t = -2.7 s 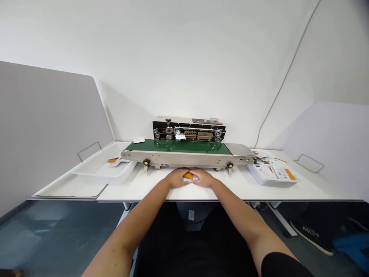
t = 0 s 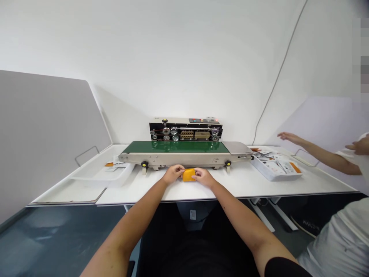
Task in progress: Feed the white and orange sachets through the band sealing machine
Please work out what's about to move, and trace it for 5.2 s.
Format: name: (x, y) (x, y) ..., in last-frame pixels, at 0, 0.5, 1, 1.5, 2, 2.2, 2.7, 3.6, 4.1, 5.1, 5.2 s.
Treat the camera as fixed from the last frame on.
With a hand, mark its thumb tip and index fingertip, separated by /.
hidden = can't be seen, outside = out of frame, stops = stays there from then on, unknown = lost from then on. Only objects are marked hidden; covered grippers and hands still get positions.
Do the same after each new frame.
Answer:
left hand: (185, 171)/(184, 171) (186, 171)/(183, 168) (187, 173)/(185, 167) (187, 173)/(186, 163) (187, 175)/(187, 166) (187, 176)/(187, 167) (188, 178)/(189, 169) (188, 175)/(187, 167) (187, 174)/(189, 170) (189, 177)/(191, 176) (189, 178)/(191, 176)
right hand: (192, 176)/(191, 171) (195, 172)/(195, 170) (193, 175)/(194, 167) (193, 179)/(192, 164) (195, 180)/(190, 167) (194, 178)/(192, 168) (196, 173)/(198, 170) (196, 173)/(197, 169) (195, 179)/(194, 170) (195, 179)/(197, 174) (195, 179)/(197, 174)

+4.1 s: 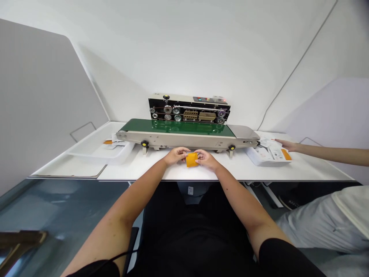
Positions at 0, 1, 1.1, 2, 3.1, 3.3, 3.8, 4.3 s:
orange sachet: (192, 160) (193, 158) (194, 159) (197, 154) (194, 154) (194, 154) (192, 161) (191, 166)
left hand: (189, 156)/(190, 152) (190, 159)/(192, 158) (190, 159)/(192, 158) (190, 157)/(191, 156) (189, 155)/(188, 155) (190, 155)/(189, 154) (191, 157)/(189, 160) (192, 160)/(190, 160)
right hand: (196, 161)/(195, 152) (196, 161)/(198, 156) (196, 161)/(198, 156) (197, 156)/(197, 152) (197, 156)/(195, 157) (197, 156)/(195, 157) (195, 159)/(194, 158) (194, 160)/(194, 160)

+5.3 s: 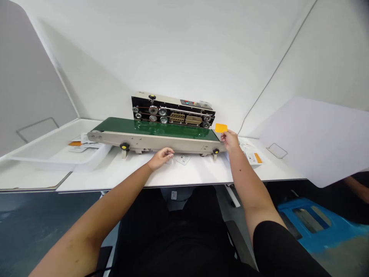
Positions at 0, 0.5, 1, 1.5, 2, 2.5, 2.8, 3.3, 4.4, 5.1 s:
orange sachet: (221, 129) (212, 126) (213, 125) (203, 124) (189, 125) (175, 124) (167, 122) (171, 147) (173, 151) (212, 126)
left hand: (173, 154)/(173, 153) (173, 155)/(173, 154) (173, 156)/(173, 154) (173, 155)/(173, 154) (173, 156)/(172, 155) (174, 158)/(172, 159) (174, 159)/(172, 161) (165, 150)/(164, 145) (167, 150)/(165, 149) (172, 158)/(171, 158)
right hand: (222, 132)/(224, 131) (213, 129)/(218, 127) (214, 128)/(218, 126) (211, 123)/(214, 123) (196, 156)/(195, 153) (176, 125)/(182, 128) (169, 125)/(172, 126) (176, 149)/(176, 149) (178, 150)/(177, 151) (213, 127)/(217, 126)

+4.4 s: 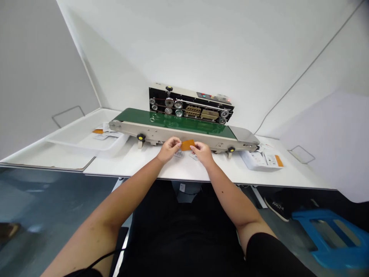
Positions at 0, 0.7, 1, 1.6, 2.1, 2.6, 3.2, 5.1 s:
orange sachet: (187, 145) (230, 121) (227, 120) (211, 117) (197, 116) (100, 129) stops
white sachet: (191, 153) (191, 153) (191, 153) (191, 153) (191, 153) (191, 153) (191, 153) (183, 154)
left hand: (182, 144)/(180, 142) (186, 151)/(185, 151) (186, 152)/(185, 152) (187, 153)/(185, 153) (187, 153)/(184, 156) (188, 157)/(185, 159) (187, 157)/(184, 159) (186, 157)/(187, 152)
right hand: (192, 145)/(192, 145) (231, 123)/(235, 121) (227, 121)/(232, 120) (213, 117)/(220, 117) (202, 112)/(208, 116) (198, 146)/(205, 153) (196, 158)/(198, 158) unknown

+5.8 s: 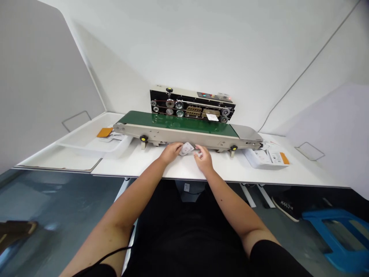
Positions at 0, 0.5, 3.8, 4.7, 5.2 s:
white sachet: (187, 148) (192, 155) (153, 108) hidden hidden
bunch of white and orange sachets: hidden hidden (267, 149) (266, 147) (274, 146)
left hand: (183, 147)/(185, 147) (188, 154)/(186, 154) (189, 156)/(188, 158) stops
right hand: (194, 153)/(195, 146) (195, 156)/(196, 154) (261, 147)/(271, 145) (254, 148)/(262, 143) (272, 145)/(284, 139)

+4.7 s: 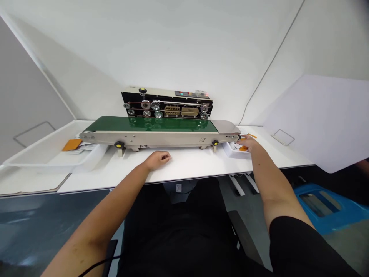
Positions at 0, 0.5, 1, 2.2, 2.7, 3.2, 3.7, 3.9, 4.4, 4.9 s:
bunch of white and orange sachets: (245, 140) (252, 138) hidden (245, 132) (238, 130) (173, 155) (177, 157) (177, 157) (174, 160) (171, 161)
left hand: (171, 159)/(170, 160) (171, 158)/(170, 160) (172, 158)/(170, 160) (172, 159)/(171, 161) (172, 160)/(171, 161) (172, 161)/(172, 147) (172, 163)/(175, 155) (171, 162)/(175, 154) (173, 168)/(175, 157) (171, 166)/(173, 157)
right hand: (234, 142)/(241, 136) (249, 137)/(259, 131) unknown

